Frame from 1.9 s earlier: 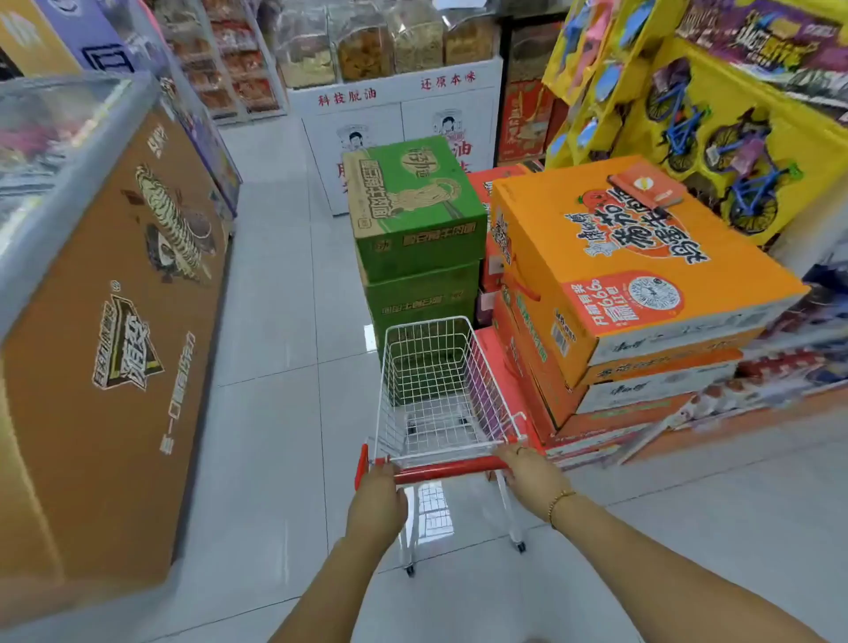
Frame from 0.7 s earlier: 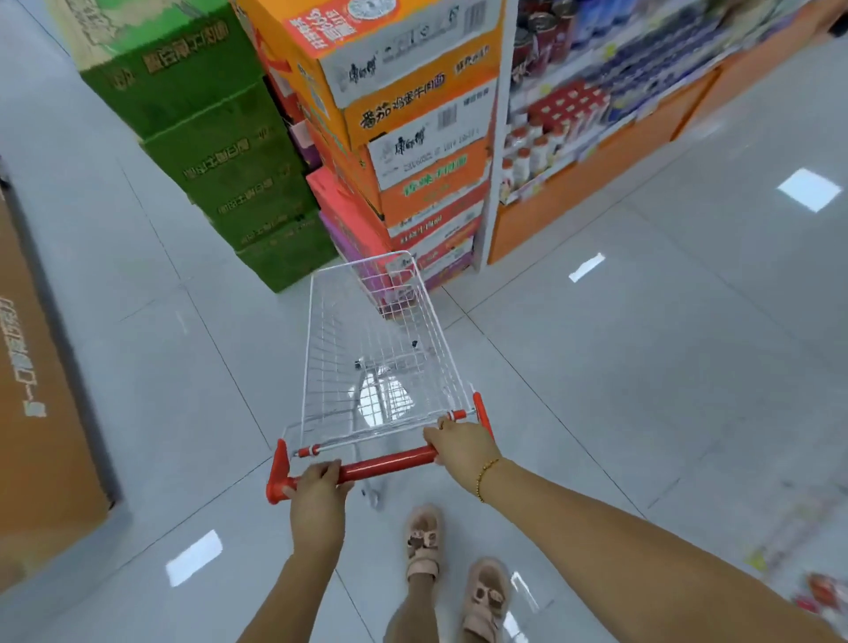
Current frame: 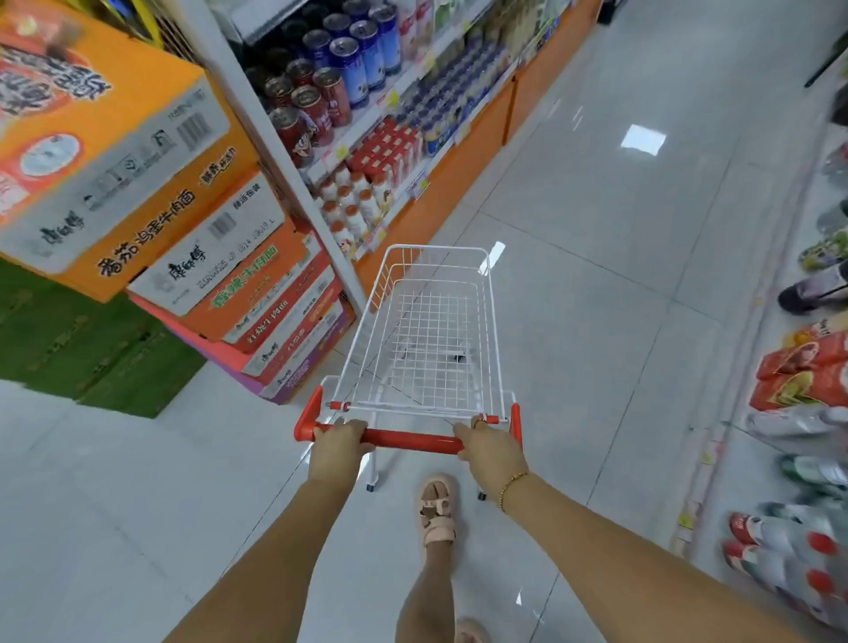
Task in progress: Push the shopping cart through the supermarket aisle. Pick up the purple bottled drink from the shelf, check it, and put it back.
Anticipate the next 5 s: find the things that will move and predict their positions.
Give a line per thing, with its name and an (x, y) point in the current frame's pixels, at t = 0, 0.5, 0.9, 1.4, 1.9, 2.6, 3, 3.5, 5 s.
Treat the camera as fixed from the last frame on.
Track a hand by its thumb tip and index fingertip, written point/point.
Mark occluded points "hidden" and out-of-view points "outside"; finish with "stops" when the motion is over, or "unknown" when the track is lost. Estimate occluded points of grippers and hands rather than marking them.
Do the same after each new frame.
small white shopping cart with red handle: (424, 351) (487, 225) (526, 145) (555, 73) (576, 20) outside outside outside outside
left hand: (367, 443)/(364, 440) (433, 288)/(427, 288) (474, 193)/(467, 195) (499, 117)/(494, 118) (518, 55)/(522, 56) outside outside outside outside
right hand: (475, 448)/(460, 433) (520, 294)/(516, 290) (546, 200)/(546, 199) (565, 119)/(564, 121) (586, 58)/(585, 61) (607, 1)/(606, 4) outside outside outside

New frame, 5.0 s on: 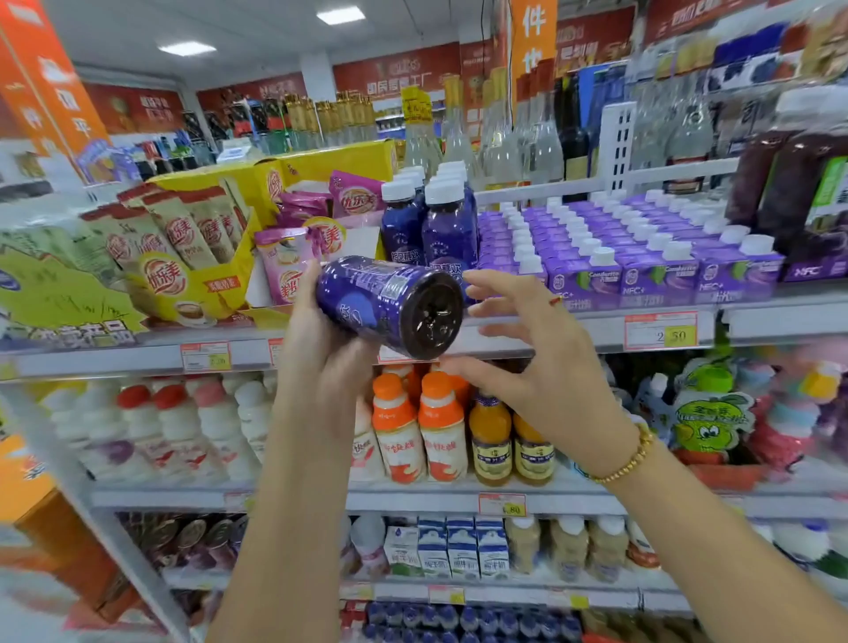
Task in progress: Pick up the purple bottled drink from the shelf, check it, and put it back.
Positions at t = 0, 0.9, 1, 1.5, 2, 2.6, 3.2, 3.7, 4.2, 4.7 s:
purple drink bottle with white cap: (387, 305) (417, 365) (426, 359) (446, 352) (434, 299) (387, 239) (395, 253) (404, 247) stops
purple drink bottle with white cap: (449, 236) (449, 236) (449, 236) (449, 236) (449, 236) (449, 236) (449, 236) (455, 250) (429, 274) (446, 351)
left hand: (327, 250)/(366, 256) (376, 288)/(385, 310) (376, 296)/(389, 315) (376, 303)/(417, 307) (399, 230)/(400, 254) (411, 171)/(357, 178) (429, 199)/(364, 216) (477, 196)/(443, 168) (373, 202)/(374, 199) (407, 345)/(425, 352)
right hand: (444, 359)/(467, 275) (463, 356)/(463, 365) (450, 406)/(469, 333) (507, 333)/(484, 378) (485, 295)/(455, 328) (505, 300)/(510, 278) (511, 312)/(512, 277) (516, 315)/(512, 278) (486, 344)/(505, 264) (487, 433)/(512, 312)

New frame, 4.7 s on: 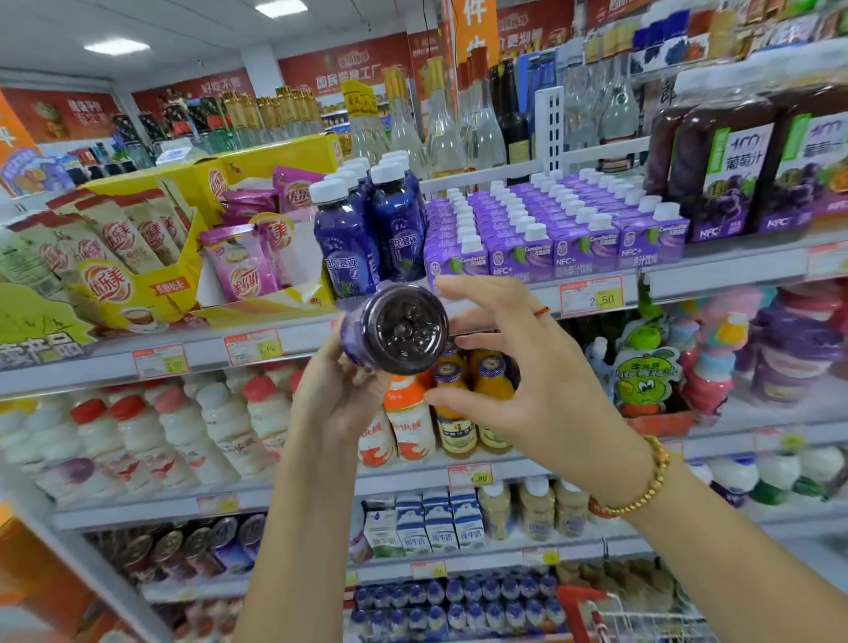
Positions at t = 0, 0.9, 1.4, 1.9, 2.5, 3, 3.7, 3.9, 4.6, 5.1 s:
purple drink bottle with white cap: (395, 329) (460, 361) (475, 334) (435, 236) (387, 209) (394, 224) (390, 231) stops
purple drink bottle with white cap: hidden hidden hidden hidden hidden hidden hidden (345, 190) (314, 157) (296, 201)
left hand: (358, 328)/(373, 331) (401, 344)/(429, 350) (418, 290)/(428, 303) (446, 194)/(437, 170) (419, 143)/(369, 158) (412, 147)/(359, 133) (396, 132)/(344, 164) (366, 162)/(352, 166) (312, 115)/(291, 143) (211, 156)/(240, 173)
right hand: (424, 393)/(435, 281) (492, 397)/(473, 315) (525, 302)/(501, 365) (451, 290)/(463, 264) (432, 278)/(443, 260) (435, 296)/(439, 272) (409, 274)/(408, 246) (398, 268)/(395, 245) (395, 270)/(389, 241) (355, 283)/(381, 176)

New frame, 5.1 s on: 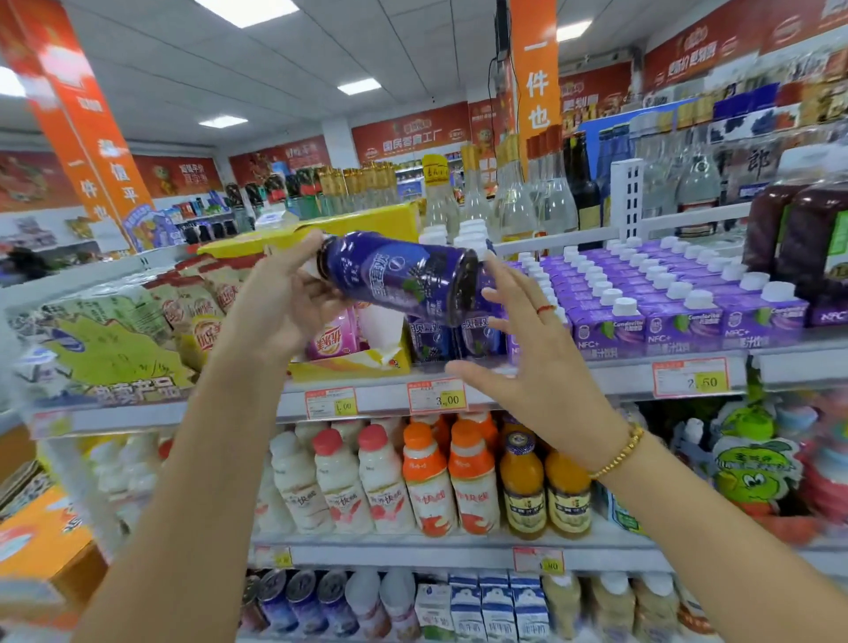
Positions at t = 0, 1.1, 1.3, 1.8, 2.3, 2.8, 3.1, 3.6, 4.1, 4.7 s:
purple drink bottle with white cap: (395, 276) (481, 507) (471, 511) (472, 507) (471, 506) (462, 445) (416, 364) (353, 184) (418, 214) (436, 254)
left hand: (324, 236)/(344, 248) (433, 507)/(429, 476) (423, 504)/(431, 483) (421, 500)/(417, 455) (415, 487)/(440, 495) (399, 443)/(423, 446) (354, 343)/(361, 336) (299, 151)/(292, 139) (412, 178)/(413, 157) (441, 253)/(418, 256)
right hand: (450, 359)/(481, 258) (522, 550)/(518, 477) (513, 558)/(504, 474) (520, 497)/(516, 510) (491, 548)/(490, 456) (490, 451)/(506, 416) (454, 407)/(476, 345) (482, 294)/(491, 254) (485, 323)/(498, 276) (494, 326)/(511, 304)

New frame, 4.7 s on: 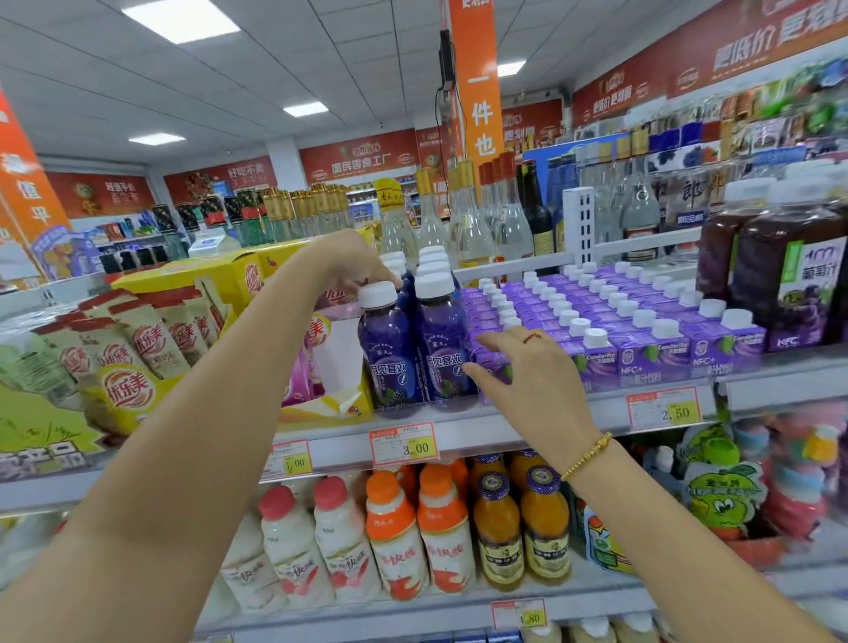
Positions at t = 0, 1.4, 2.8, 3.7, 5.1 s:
purple drink bottle with white cap: hidden (446, 383) (494, 608) (486, 582) (448, 200)
left hand: (402, 283)/(376, 287) (357, 333)/(389, 342) (414, 585)/(426, 557) (411, 553)/(431, 546) (461, 156)/(432, 131)
right hand: (464, 364)/(480, 339) (536, 416)/(528, 357) outside/(540, 558) outside/(527, 539) (529, 337)/(525, 328)

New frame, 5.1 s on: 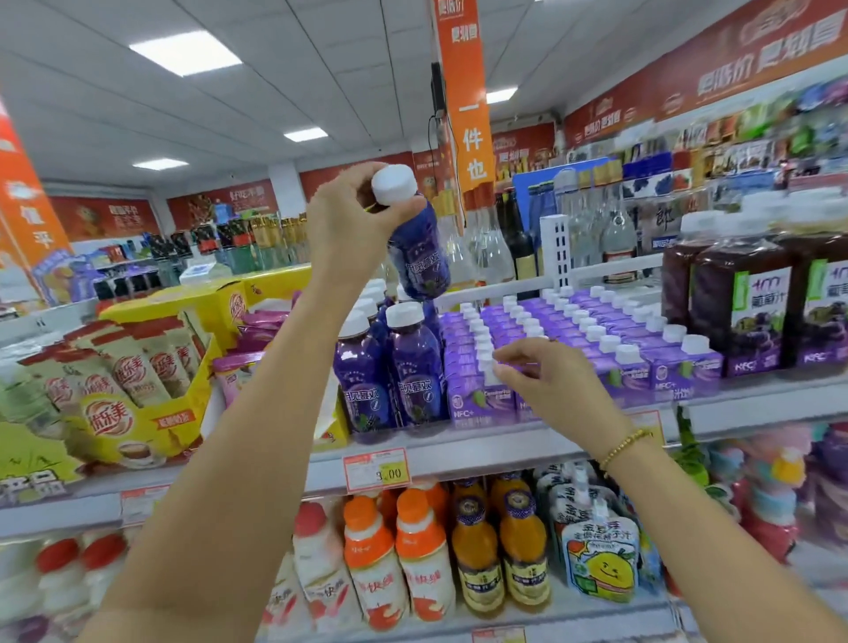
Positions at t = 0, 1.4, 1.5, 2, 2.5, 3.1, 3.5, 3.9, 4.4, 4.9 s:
purple drink bottle with white cap: hidden hidden hidden (318, 256) (385, 458) (446, 574) (430, 571) (429, 569) (422, 542) (393, 480)
left hand: (422, 197)/(397, 173) (390, 305)/(369, 288) (391, 302)/(368, 290) (270, 228)/(268, 233) (326, 455)/(350, 444) (361, 565)/(397, 555) (348, 549)/(368, 531) (355, 547)/(376, 528) (370, 472)/(367, 480) (335, 413)/(358, 415)
right hand: (495, 364)/(492, 355) (455, 370)/(459, 350) (454, 372)/(459, 352) (463, 371)/(462, 349) (422, 517)/(424, 392) (471, 637)/(469, 535) (475, 597)/(473, 536) (467, 612)/(474, 542) (458, 630)/(462, 530) (461, 495)/(413, 502)

